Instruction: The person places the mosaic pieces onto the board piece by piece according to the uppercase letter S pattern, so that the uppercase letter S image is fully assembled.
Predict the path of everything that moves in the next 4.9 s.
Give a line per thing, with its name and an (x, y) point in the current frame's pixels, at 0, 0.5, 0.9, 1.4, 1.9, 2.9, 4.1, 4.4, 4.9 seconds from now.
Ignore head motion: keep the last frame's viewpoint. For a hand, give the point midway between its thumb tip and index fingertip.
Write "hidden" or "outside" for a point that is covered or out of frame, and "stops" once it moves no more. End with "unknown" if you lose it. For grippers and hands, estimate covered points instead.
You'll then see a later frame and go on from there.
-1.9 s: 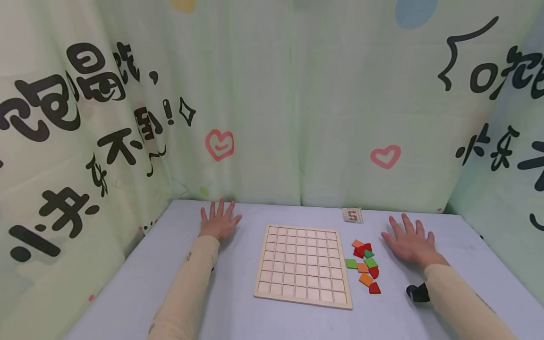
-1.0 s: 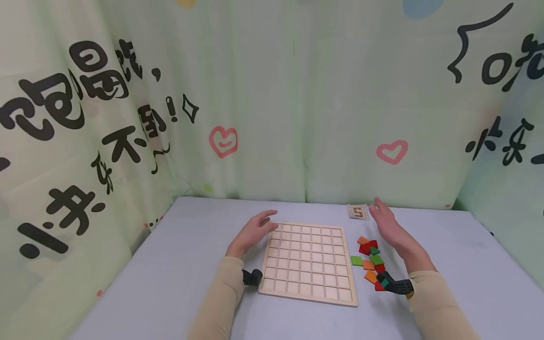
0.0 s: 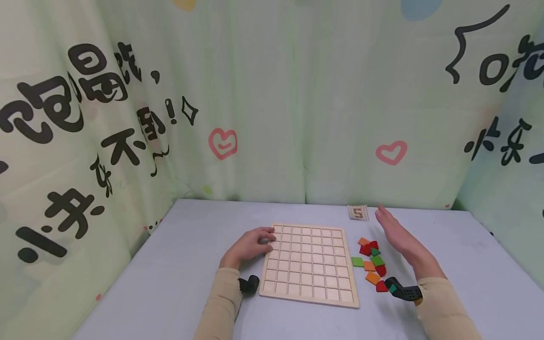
red quarter-circle tile: (365, 248) (365, 248) (365, 248) (364, 248) (364, 248) (345, 235) (319, 236) stops
right hand: (381, 208) (376, 232) (371, 245) (369, 246) (369, 246) (347, 237) (322, 237) stops

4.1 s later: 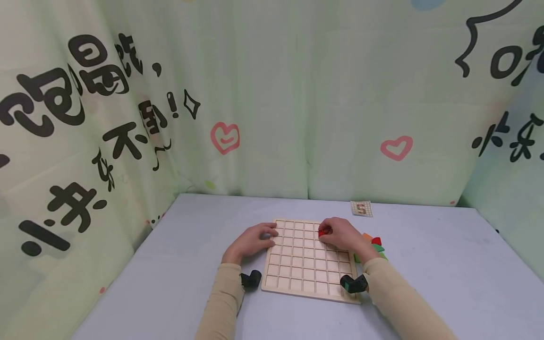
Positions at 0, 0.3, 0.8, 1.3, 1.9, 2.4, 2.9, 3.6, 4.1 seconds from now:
right hand: (325, 233) (324, 234) (324, 234) (324, 234) (323, 234) (323, 234) (326, 232) (358, 239) (376, 249)

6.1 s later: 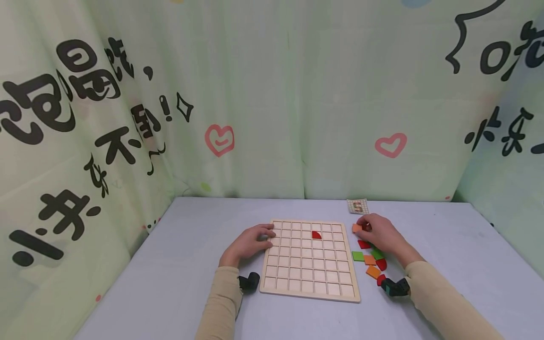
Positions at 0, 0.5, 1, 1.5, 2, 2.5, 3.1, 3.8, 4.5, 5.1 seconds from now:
orange square tile: (357, 229) (356, 227) (346, 224) (328, 224) (313, 231) (306, 233) stops
right hand: (360, 228) (359, 225) (348, 223) (331, 223) (317, 229) (311, 231) (311, 231) (311, 232) (327, 224) (352, 218)

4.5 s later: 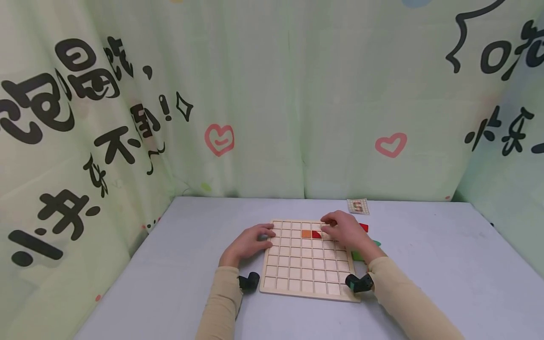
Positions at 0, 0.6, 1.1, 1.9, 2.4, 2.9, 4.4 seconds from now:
red quarter-circle tile: (365, 228) (365, 228) (365, 228) (363, 226) (361, 226) (356, 229) (348, 223)
right hand: (327, 223) (352, 218) (366, 221) (369, 226) (367, 226) (363, 228) (353, 221)

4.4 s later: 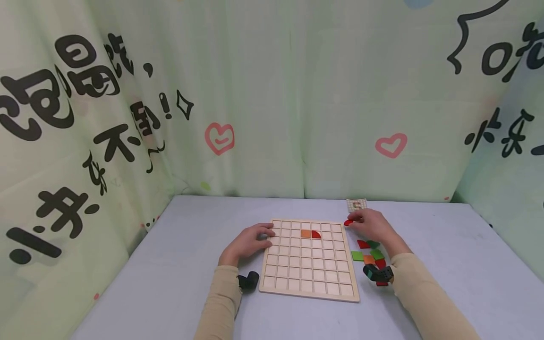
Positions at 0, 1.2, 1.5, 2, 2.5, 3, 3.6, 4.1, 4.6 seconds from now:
red quarter-circle tile: (348, 223) (309, 228) (303, 230) (298, 232) stops
right hand: (353, 221) (315, 225) (310, 227) (304, 230) (302, 231) (302, 231) (302, 232) (303, 229) (318, 224)

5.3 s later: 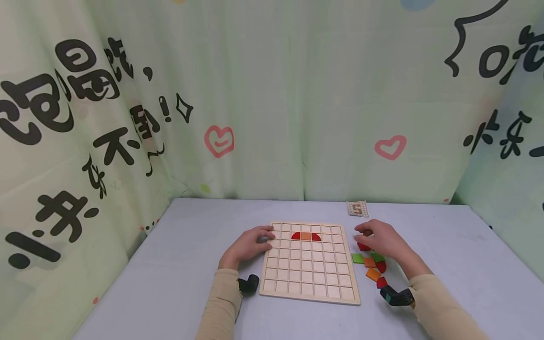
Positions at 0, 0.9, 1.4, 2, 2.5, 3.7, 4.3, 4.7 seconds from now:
light green square tile: (358, 258) (358, 258) (358, 258) (358, 258) (359, 255) (352, 242) (344, 235) (333, 230)
right hand: (359, 233) (379, 248) (370, 253) (363, 257) (363, 255) (354, 241) (346, 234) (336, 229)

